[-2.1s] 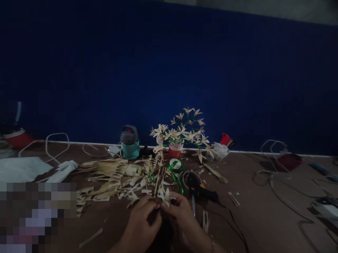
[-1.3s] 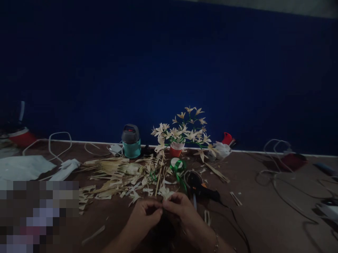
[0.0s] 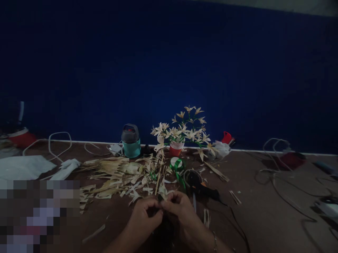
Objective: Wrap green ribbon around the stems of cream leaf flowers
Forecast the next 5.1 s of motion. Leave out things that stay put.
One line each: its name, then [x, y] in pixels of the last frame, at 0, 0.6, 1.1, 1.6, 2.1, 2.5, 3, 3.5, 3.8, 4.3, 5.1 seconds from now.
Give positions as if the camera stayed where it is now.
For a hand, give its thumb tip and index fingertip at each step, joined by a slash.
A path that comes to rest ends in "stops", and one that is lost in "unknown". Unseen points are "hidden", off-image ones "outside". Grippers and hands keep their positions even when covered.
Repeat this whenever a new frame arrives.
left hand: [161, 210]/[161, 218] [163, 210]/[163, 215] [162, 210]/[163, 217] [162, 212]/[161, 219] [165, 216]/[164, 219] [165, 214]/[166, 217] [166, 215]/[158, 213] [164, 213]/[159, 215] [163, 210]/[162, 214] stops

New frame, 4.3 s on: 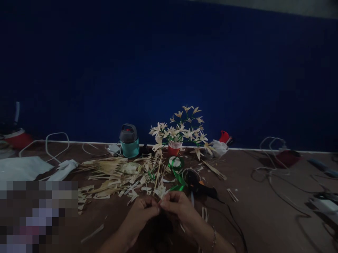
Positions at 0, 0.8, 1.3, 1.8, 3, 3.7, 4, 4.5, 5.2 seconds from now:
cream leaf flower on a stem: [161, 193] [159, 193] [161, 194] [162, 194] [157, 187] [157, 190] [159, 192] [160, 193] [157, 189]
left hand: [161, 209]/[156, 214] [159, 208]/[159, 216] [161, 211]/[159, 217] [160, 211]/[158, 219] [156, 202]/[153, 209] [158, 204]/[154, 207] [161, 208]/[155, 212] [160, 208]/[157, 213] [159, 205]/[156, 209]
right hand: [161, 205]/[166, 205] [160, 203]/[166, 203] [161, 205]/[167, 205] [160, 208]/[166, 206] [162, 195]/[165, 202] [160, 198]/[158, 196] [159, 203]/[162, 204] [162, 205]/[164, 207] [158, 200]/[162, 202]

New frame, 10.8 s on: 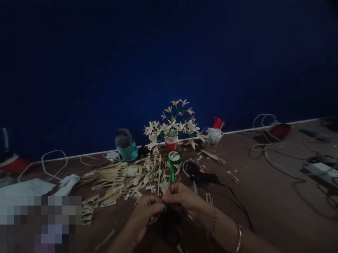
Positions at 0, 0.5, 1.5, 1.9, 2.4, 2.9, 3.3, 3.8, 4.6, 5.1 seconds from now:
cream leaf flower on a stem: [165, 190] [165, 191] [162, 189] [163, 190] [156, 184] [149, 185] [151, 185] [156, 189] [164, 182] [163, 186]
left hand: [166, 203]/[159, 210] [169, 205]/[160, 212] [165, 202]/[160, 211] [169, 207]/[160, 214] [159, 194]/[157, 202] [160, 195]/[161, 199] [154, 195]/[157, 194] [165, 205]/[166, 212] [166, 185]/[169, 187] [166, 189]/[170, 187]
right hand: [163, 198]/[168, 200] [165, 200]/[169, 203] [162, 197]/[167, 198] [163, 202]/[168, 202] [161, 190]/[167, 197] [163, 196]/[165, 198] [174, 190]/[173, 196] [179, 202]/[179, 210] [172, 183]/[170, 181] [175, 183]/[176, 188]

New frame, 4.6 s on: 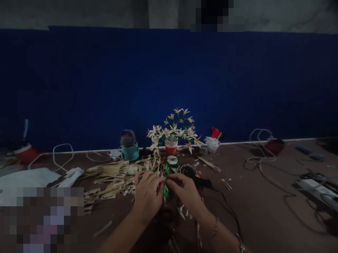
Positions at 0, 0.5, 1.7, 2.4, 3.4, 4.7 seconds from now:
cream leaf flower on a stem: [161, 180] [160, 184] [156, 184] stops
black hot glue gun: [195, 179] [195, 179] [192, 181] [178, 194] [179, 193] [199, 186]
right hand: [168, 181]/[167, 180] [171, 181]/[172, 186] [191, 184]/[189, 178] [181, 196]/[178, 193] [181, 195]/[180, 193] [208, 186]/[201, 179]

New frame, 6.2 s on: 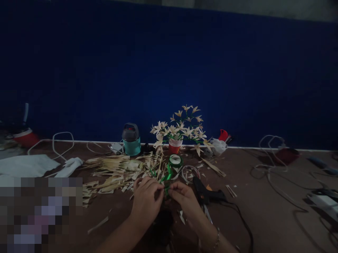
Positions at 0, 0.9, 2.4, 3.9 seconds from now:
right hand: [167, 190]/[171, 192] [169, 191]/[172, 193] [170, 186]/[174, 193] [173, 186]/[174, 192]

